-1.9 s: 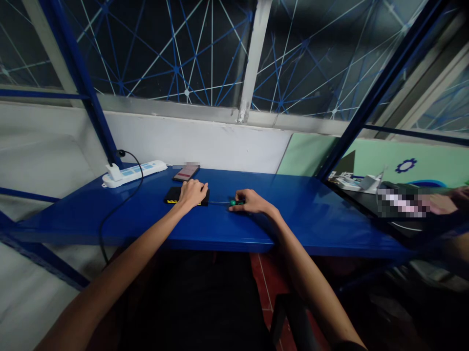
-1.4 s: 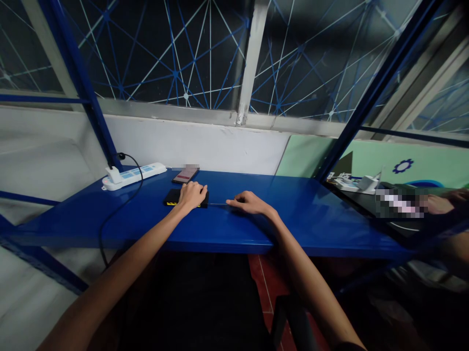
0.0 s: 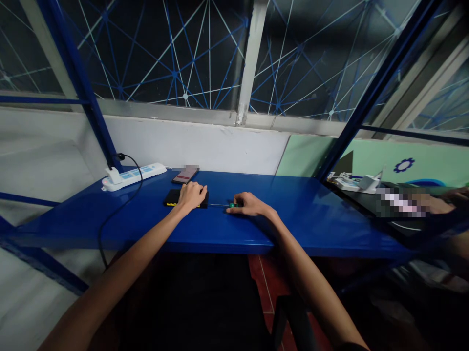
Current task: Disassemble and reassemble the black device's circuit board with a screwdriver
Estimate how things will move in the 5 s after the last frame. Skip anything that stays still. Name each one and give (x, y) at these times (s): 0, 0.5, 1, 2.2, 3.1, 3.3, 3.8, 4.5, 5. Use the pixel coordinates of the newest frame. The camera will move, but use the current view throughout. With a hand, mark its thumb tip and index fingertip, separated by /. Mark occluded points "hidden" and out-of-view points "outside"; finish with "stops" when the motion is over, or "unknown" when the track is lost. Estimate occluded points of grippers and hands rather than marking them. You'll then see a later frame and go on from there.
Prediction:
black network switch with yellow ports: (186, 199) (186, 199) (186, 199) (186, 200) (186, 199) (186, 199) (186, 199) (187, 200) (176, 201)
green-handled screwdriver: (230, 206) (230, 205) (230, 204) (230, 204) (234, 198) (234, 194) stops
left hand: (207, 187)/(202, 194) (207, 187)/(202, 194) (207, 187)/(202, 194) (207, 187)/(202, 194) (211, 186)/(212, 189) (214, 190)/(213, 191) (209, 187)/(210, 188) (195, 206)/(202, 192) (190, 199)/(184, 181)
right hand: (228, 211)/(238, 209) (228, 205)/(239, 211) (229, 210)/(235, 204) (229, 206)/(237, 208) (231, 200)/(238, 202) (231, 197)/(238, 198) stops

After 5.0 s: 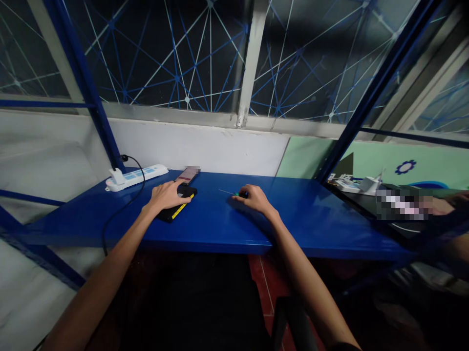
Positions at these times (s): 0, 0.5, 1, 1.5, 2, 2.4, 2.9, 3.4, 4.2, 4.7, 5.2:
black network switch with yellow ports: (177, 202) (187, 201) stops
green-handled screwdriver: (235, 194) (231, 201) (229, 208) (229, 205) (229, 204) stops
left hand: (190, 199)/(185, 182) (194, 186)/(179, 190) (199, 186)/(194, 191) (196, 182)/(189, 194) (192, 181)/(188, 191) (191, 180)/(187, 190) (190, 183)/(187, 189) (191, 182)/(187, 190) stops
right hand: (233, 197)/(239, 199) (229, 202)/(236, 206) (229, 209)/(237, 214) (228, 207)/(237, 213) (226, 209)/(233, 208) (227, 205)/(237, 211) (228, 209)/(235, 206) (230, 203)/(236, 207) (229, 202)/(235, 206) (229, 208)/(237, 204) (230, 201)/(236, 205)

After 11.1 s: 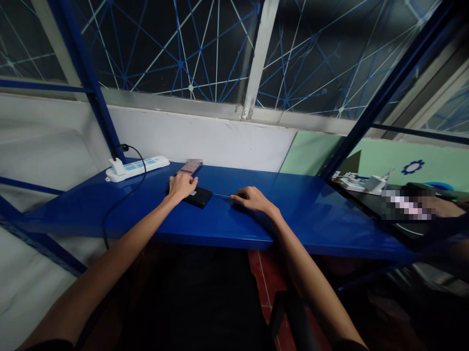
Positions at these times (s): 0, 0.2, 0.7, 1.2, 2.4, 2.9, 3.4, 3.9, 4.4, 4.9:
left hand: (197, 179)/(191, 188) (197, 179)/(192, 188) (198, 178)/(192, 187) (213, 190)/(214, 189) (205, 183)/(205, 183) (203, 182)/(202, 181) (200, 180)/(198, 184) stops
right hand: (231, 197)/(238, 204) (230, 201)/(239, 203) (231, 200)/(238, 200) (230, 198)/(236, 198) (226, 207)/(232, 211) (226, 207)/(232, 210) (226, 205)/(233, 209) (225, 205)/(234, 211) (226, 205)/(234, 211) (226, 200)/(237, 209)

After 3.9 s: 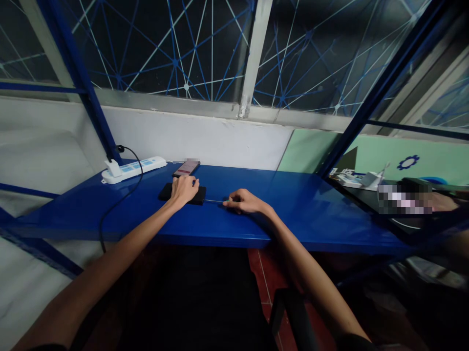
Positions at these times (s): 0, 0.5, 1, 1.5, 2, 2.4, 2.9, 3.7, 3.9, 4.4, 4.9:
right hand: (224, 204)/(233, 210) (224, 204)/(232, 210) (224, 200)/(235, 209) (224, 208)/(233, 203) (225, 200)/(235, 206) (225, 206)/(234, 200) (225, 197)/(238, 205) (224, 199)/(233, 202) (224, 202)/(236, 204) (224, 206)/(233, 201) (224, 202)/(238, 207)

